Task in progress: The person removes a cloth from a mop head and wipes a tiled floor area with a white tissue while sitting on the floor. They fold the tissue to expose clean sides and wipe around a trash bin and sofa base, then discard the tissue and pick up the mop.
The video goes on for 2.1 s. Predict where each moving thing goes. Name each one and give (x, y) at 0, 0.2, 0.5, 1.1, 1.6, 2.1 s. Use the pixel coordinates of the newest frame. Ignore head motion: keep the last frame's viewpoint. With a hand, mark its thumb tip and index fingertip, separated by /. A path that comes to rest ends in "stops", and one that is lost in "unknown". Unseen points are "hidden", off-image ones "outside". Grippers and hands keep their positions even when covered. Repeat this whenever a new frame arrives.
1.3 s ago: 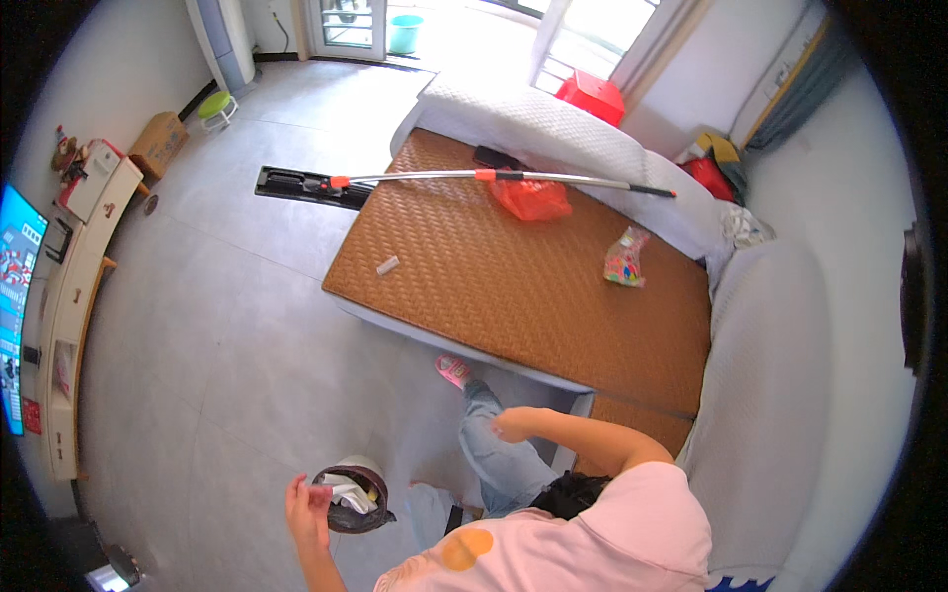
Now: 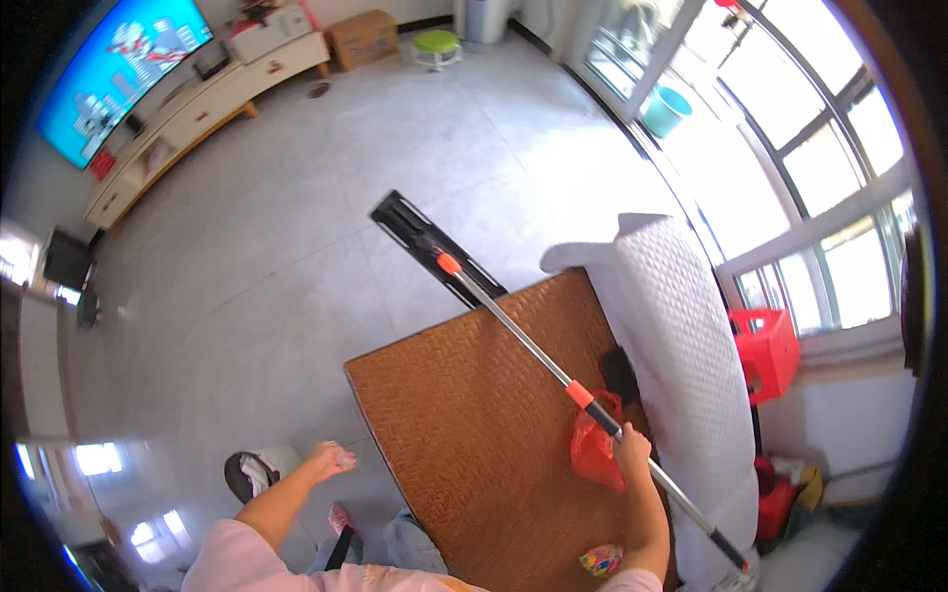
flat mop with black head and metal handle: (551, 364) (520, 347) (363, 340) (92, 365) (41, 336) (46, 380)
small white packet: (344, 459) (277, 483) hidden hidden hidden hidden
left hand: (338, 447)/(341, 445) (279, 472)/(283, 470) (227, 497)/(232, 503) (114, 404)/(114, 393) (88, 464)/(82, 467) (64, 397)/(62, 395)
right hand: (613, 439)/(625, 436) (598, 434)/(611, 428) (472, 452)/(485, 453) (128, 427)/(136, 417) (78, 256)/(83, 246) (45, 320)/(49, 313)

